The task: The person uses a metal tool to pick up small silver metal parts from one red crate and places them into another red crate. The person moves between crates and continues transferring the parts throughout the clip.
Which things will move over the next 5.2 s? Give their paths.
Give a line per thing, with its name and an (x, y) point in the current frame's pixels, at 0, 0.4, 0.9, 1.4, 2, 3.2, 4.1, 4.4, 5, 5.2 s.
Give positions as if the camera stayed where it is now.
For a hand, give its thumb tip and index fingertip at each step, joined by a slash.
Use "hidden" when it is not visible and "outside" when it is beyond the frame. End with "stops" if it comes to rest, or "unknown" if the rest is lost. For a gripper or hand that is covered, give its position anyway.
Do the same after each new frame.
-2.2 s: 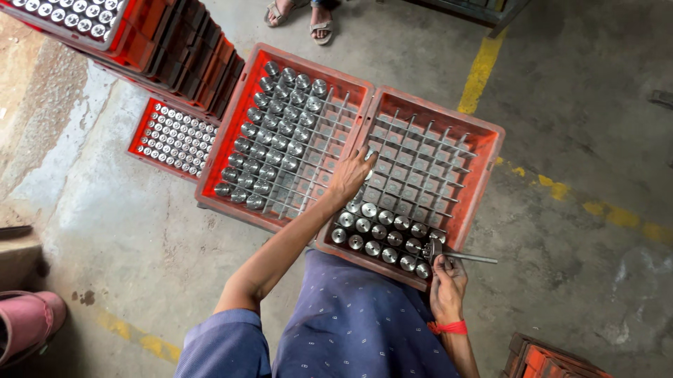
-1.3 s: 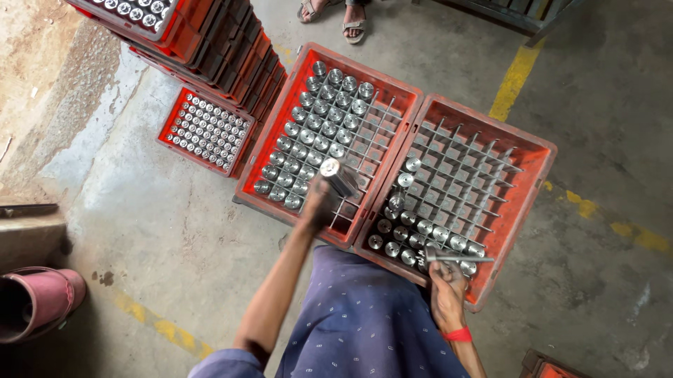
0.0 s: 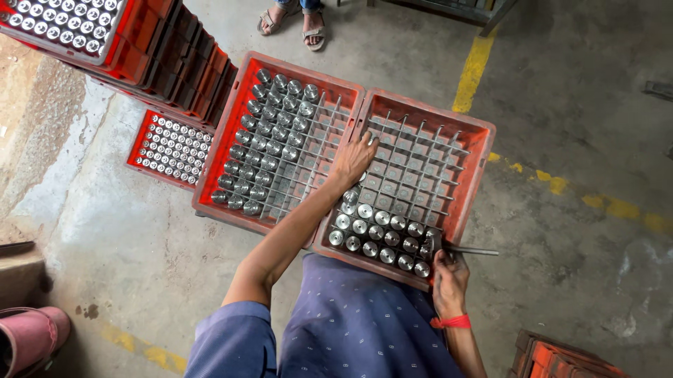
metal gauge tool with rod handle: (448, 247) (437, 260) (412, 246) (410, 241) (474, 241) (417, 244) (470, 244) (457, 259) (436, 258) (436, 263)
silver metal cylinder: (289, 153) (292, 155) (291, 169) (375, 251) (379, 183) (374, 129) stops
silver metal cylinder: (296, 139) (296, 139) (296, 139) (296, 139) (296, 139) (323, 173) (377, 171) (383, 113) stops
left hand: (364, 153)/(373, 141) (303, 164)/(295, 146) (321, 182)/(312, 173) (380, 264)/(382, 247) (376, 197)/(374, 172) (347, 187)/(339, 184) (379, 180)/(374, 158) (374, 134)/(386, 112) (356, 188)/(365, 180) (321, 150)/(321, 138)
right hand: (436, 257)/(443, 247) (425, 264)/(430, 254) (401, 257)/(407, 243) (395, 253)/(401, 237) (454, 247)/(461, 238) (404, 257)/(412, 244) (453, 251)/(459, 242) (444, 268)/(450, 256) (425, 266)/(432, 255) (423, 268)/(429, 257)

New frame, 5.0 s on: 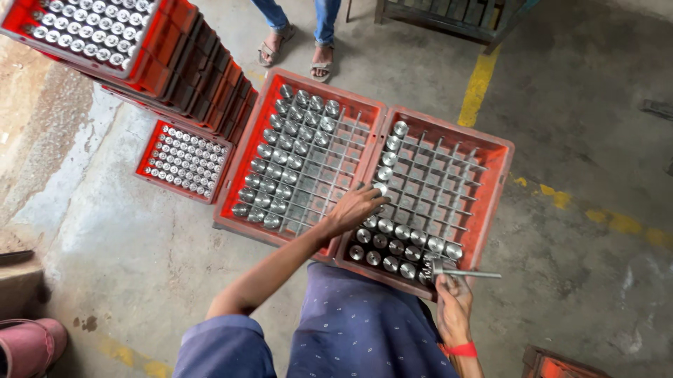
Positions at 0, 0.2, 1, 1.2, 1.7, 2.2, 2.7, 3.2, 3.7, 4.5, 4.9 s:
metal gauge tool with rod handle: (450, 272) (451, 277) (424, 252) (423, 265) (479, 258) (468, 286) (457, 296) (429, 255) (465, 252) (465, 293) (457, 307)
silver metal cylinder: (322, 139) (322, 139) (379, 256) (391, 273) (387, 216) stops
silver metal cylinder: (327, 124) (327, 124) (327, 124) (327, 124) (327, 124) (327, 124) (313, 142) (389, 265) (395, 243) (396, 197) (396, 197)
silver metal cylinder: (332, 108) (332, 108) (332, 108) (332, 108) (332, 108) (332, 108) (332, 108) (332, 108) (332, 108) (332, 108) (317, 135)
left hand: (370, 201)/(379, 193) (337, 164)/(336, 151) (382, 266)/(382, 246) (400, 287)/(396, 267) (382, 233)/(385, 208) (334, 155)/(334, 143) (327, 156)/(319, 142) (396, 277)/(394, 258) (400, 260)/(395, 233) (338, 131)/(328, 113) (336, 145)/(321, 128)
right hand: (439, 280)/(446, 268) (437, 282)/(443, 271) (409, 266)/(414, 252) (410, 280)/(414, 259) (463, 266)/(467, 257) (455, 290)/(459, 280) (445, 299)/(450, 290) (416, 268)/(420, 248) (450, 265)/(456, 255) (451, 298)/(455, 288) (445, 310)/(449, 301)

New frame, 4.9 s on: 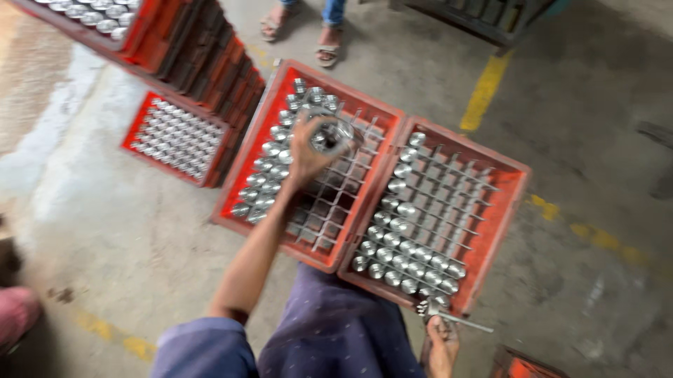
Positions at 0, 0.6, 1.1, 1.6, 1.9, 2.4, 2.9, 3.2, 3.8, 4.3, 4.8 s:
metal gauge tool with rod handle: (447, 316) (432, 272) (475, 271) (466, 285) (460, 286) (427, 268) (430, 276) (438, 276) (462, 282) (441, 272) (416, 268)
silver metal cylinder: (329, 136) (392, 278) (401, 249) (410, 192) stops
silver metal cylinder: (274, 224) (274, 224) (274, 224) (274, 224) (275, 225) (272, 213) (397, 283) (409, 290) (413, 171) stops
silver metal cylinder: (281, 209) (281, 209) (281, 209) (281, 209) (281, 209) (281, 209) (281, 209) (281, 209) (277, 215) (275, 218) (303, 218)
left hand: (347, 148)/(333, 128) (397, 284)/(394, 268) (397, 256)/(400, 228) (378, 211)/(389, 200) (284, 220)/(277, 205) (298, 218)/(288, 206) (399, 293)/(400, 270) (410, 301)/(410, 273) (383, 187)/(398, 173) (280, 222)/(269, 212) (317, 224)/(313, 209)
right hand: (435, 318)/(439, 309) (416, 284)/(421, 265) (461, 273)/(464, 265) (453, 289)/(458, 282) (446, 290)/(453, 279) (417, 278)/(421, 265) (415, 288)/(421, 268) (432, 288)/(435, 272) (450, 286)/(455, 282) (427, 278)/(432, 269) (406, 275)/(410, 264)

